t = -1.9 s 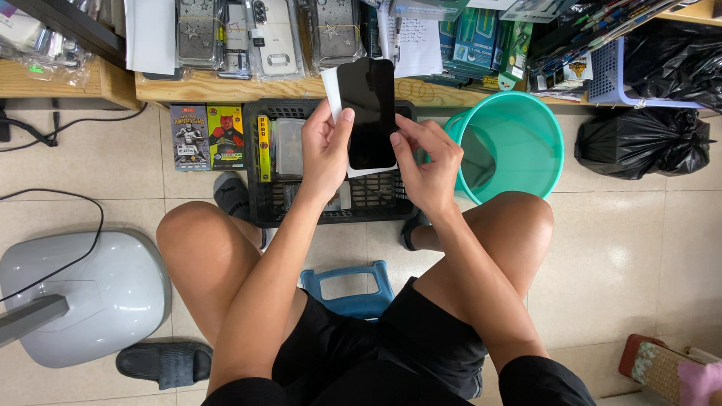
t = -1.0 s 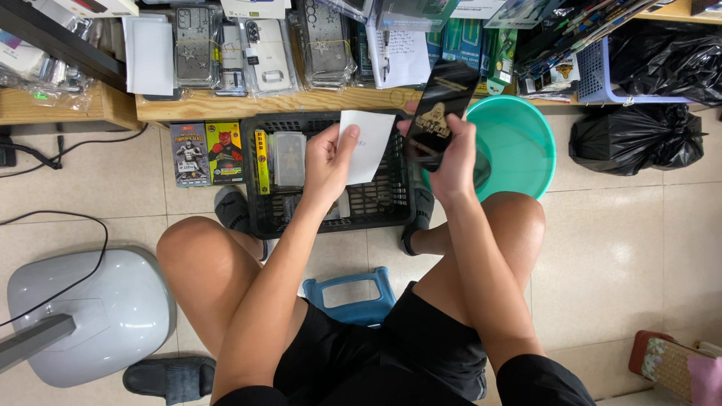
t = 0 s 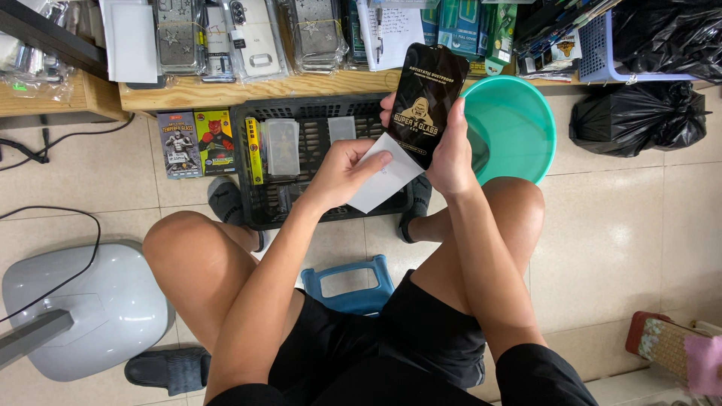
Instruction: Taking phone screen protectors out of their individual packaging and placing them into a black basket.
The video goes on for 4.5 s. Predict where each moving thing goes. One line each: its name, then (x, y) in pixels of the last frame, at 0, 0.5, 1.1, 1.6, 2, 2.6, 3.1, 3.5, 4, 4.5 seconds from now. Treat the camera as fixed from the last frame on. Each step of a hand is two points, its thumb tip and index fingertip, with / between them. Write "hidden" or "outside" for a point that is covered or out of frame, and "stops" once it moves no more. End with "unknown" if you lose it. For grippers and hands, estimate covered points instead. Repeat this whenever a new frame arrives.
black screen protector with gold gorilla logo: (426, 104) (426, 123) hidden hidden hidden hidden hidden hidden hidden hidden
white translucent sleeve: (381, 174) (382, 186) (372, 175) (365, 166) (342, 140) (349, 148) (337, 143) stops
white translucent sleeve: (283, 148) (283, 148) (283, 148) (283, 148) (283, 148) (283, 148) (283, 148) (280, 149) (287, 150) (318, 126)
left hand: (386, 161)/(391, 168) (391, 165)/(401, 174) (372, 147)/(381, 156) (367, 138)/(377, 142) (321, 108)/(336, 99) (375, 152)/(383, 145) (426, 202)/(429, 195) (412, 192)/(415, 184) (416, 202)/(415, 193) (386, 150)/(368, 110)
right hand: (465, 100)/(391, 102) (498, 94)/(450, 61) (406, 115)/(366, 122) (393, 123)/(375, 130) (361, 146)/(366, 128) (352, 158)/(356, 160) (342, 152)/(349, 153) (269, 158)/(292, 153) (282, 158)/(290, 158) (343, 138)/(351, 129)

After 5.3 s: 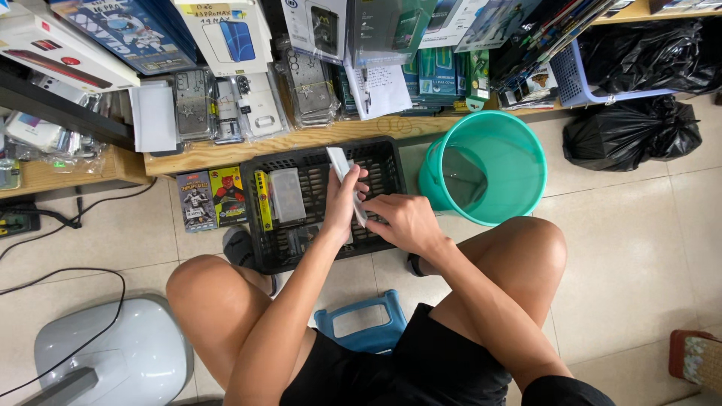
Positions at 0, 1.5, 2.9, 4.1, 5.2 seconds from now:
white translucent sleeve: (346, 184) (356, 186) (345, 155) (347, 156) (337, 158)
black screen protector with gold warrior print: hidden (433, 128) (375, 163) (380, 166) (350, 159)
left hand: (357, 168)/(343, 164) (376, 199)/(336, 146) (356, 175)/(354, 158) (362, 184)/(358, 163) (336, 165)/(340, 148)
right hand: (369, 221)/(362, 208) (470, 125)/(441, 97) (402, 137)/(362, 150) (396, 145)/(372, 146) (349, 182)/(364, 142)

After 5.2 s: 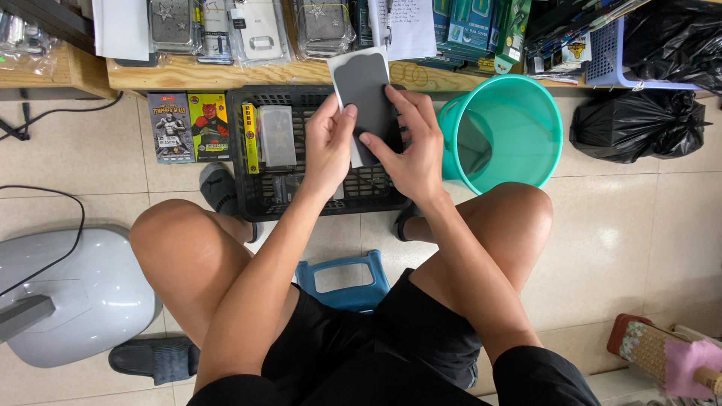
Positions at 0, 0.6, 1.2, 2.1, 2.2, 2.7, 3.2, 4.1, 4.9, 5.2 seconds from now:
white translucent sleeve: (347, 104) (362, 109) (347, 113) (382, 158) (381, 158) (382, 155) (382, 156) (392, 168) (375, 157) (363, 154)
black screen protector with gold warrior print: (368, 107) (384, 128) (379, 115) (464, 94) (456, 96) (462, 96) (466, 97) (434, 90) hidden hidden
left hand: (349, 112)/(356, 92) (374, 117)/(386, 108) (372, 115)/(366, 109) (387, 160)/(387, 152) (389, 160)/(381, 168) (390, 158)/(381, 167) (390, 157)/(376, 167) (397, 152)/(393, 165) (383, 138)/(384, 148) (375, 134)/(380, 139)
right hand: (366, 135)/(393, 89) (405, 116)/(420, 98) (358, 154)/(401, 88) (523, 86)/(439, 74) (505, 86)/(435, 65) (504, 88)/(440, 68) (509, 88)/(443, 72) (473, 96)/(407, 74) (441, 114)/(402, 101) (402, 128)/(378, 119)

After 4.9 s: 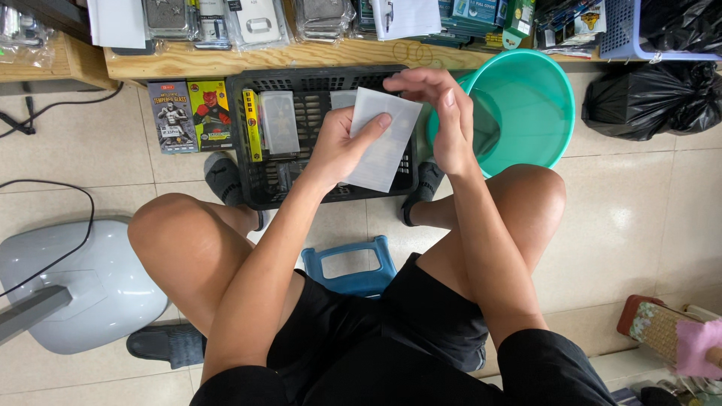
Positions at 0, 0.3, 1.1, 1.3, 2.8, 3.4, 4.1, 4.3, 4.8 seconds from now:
white translucent sleeve: (379, 140) (369, 137) (343, 103) (347, 127) (343, 113) stops
white translucent sleeve: (280, 122) (280, 122) (280, 122) (280, 122) (290, 120) (362, 115) (377, 110) (390, 127) (387, 146)
black screen protector with gold warrior print: hidden hidden hidden hidden hidden hidden (393, 77) (408, 105) (431, 98)
left hand: (387, 120)/(388, 131) (378, 116)/(383, 121) (352, 111)/(358, 101) (408, 176)/(414, 180) (417, 171)/(422, 164) (372, 96)/(322, 63) (402, 132)/(357, 60) (394, 152)/(395, 83) (413, 174)/(401, 90)
right hand: (447, 92)/(405, 80) (406, 108)/(381, 100) (356, 126)/(356, 132) (352, 126)/(355, 131) (289, 134)/(298, 137) (381, 149)/(390, 143) (425, 119)/(418, 112) (422, 108)/(418, 111) (424, 128)/(431, 65)

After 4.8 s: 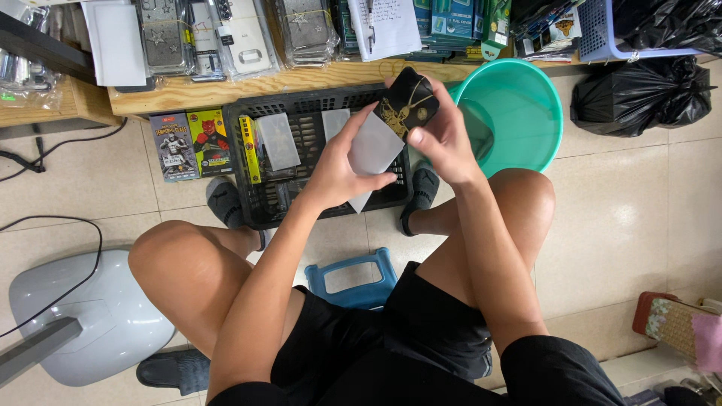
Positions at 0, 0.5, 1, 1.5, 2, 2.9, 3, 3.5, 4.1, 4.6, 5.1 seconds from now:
white translucent sleeve: (371, 156) (349, 147) (339, 114) (341, 113) (352, 120) (347, 122) (344, 122) (345, 131) (324, 119) (312, 120) (311, 115)
black screen protector with gold warrior print: (404, 107) (478, 69) (381, 115) (376, 120) (380, 129) (378, 128) (379, 125) (363, 103) (352, 113) stops
left hand: (396, 180)/(378, 102) (353, 126)/(343, 117) (343, 118)/(341, 97) (355, 119)/(353, 97) (362, 128)/(364, 109) (365, 125)/(360, 104) (359, 123)/(354, 101) (337, 119)/(357, 137) (330, 113)/(342, 101) (328, 108)/(343, 100) (333, 106)/(342, 98)
right hand: (399, 135)/(402, 77) (518, 69)/(479, 33) (413, 100)/(364, 106) (406, 103)/(363, 110) (410, 87)/(369, 91) (408, 96)/(357, 111) (413, 93)/(358, 109) (363, 125)/(373, 95) (383, 118)/(378, 91) (379, 123)/(374, 100) (378, 121)/(378, 101)

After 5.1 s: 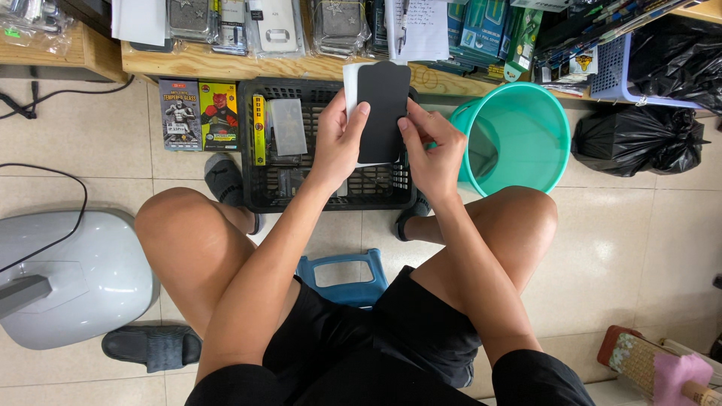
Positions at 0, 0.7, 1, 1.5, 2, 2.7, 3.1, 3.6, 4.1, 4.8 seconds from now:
white translucent sleeve: (353, 104) (375, 125) (399, 140) (405, 165) (403, 167) (409, 172) (400, 131) (384, 122) (385, 119) (378, 114)
black screen protector with gold warrior print: (381, 113) (478, 89) (497, 84) (458, 96) (449, 98) (474, 113) (482, 114) (477, 111) (441, 103) hidden
left hand: (367, 100)/(376, 94) (377, 115)/(381, 117) (402, 141)/(396, 149) (412, 162)/(385, 174) (409, 153)/(387, 170) (413, 157)/(397, 173) (392, 139)/(398, 133) (392, 128)/(399, 137) (389, 129)/(396, 120) (379, 122)/(385, 110)
right hand: (407, 122)/(411, 103) (491, 100)/(463, 73) (535, 93)/(484, 62) (494, 105)/(415, 99) (480, 111)/(430, 80) (537, 101)/(509, 52) (553, 96)/(528, 51) (544, 95)/(523, 55) (460, 115)/(474, 78) (392, 132)/(396, 104)

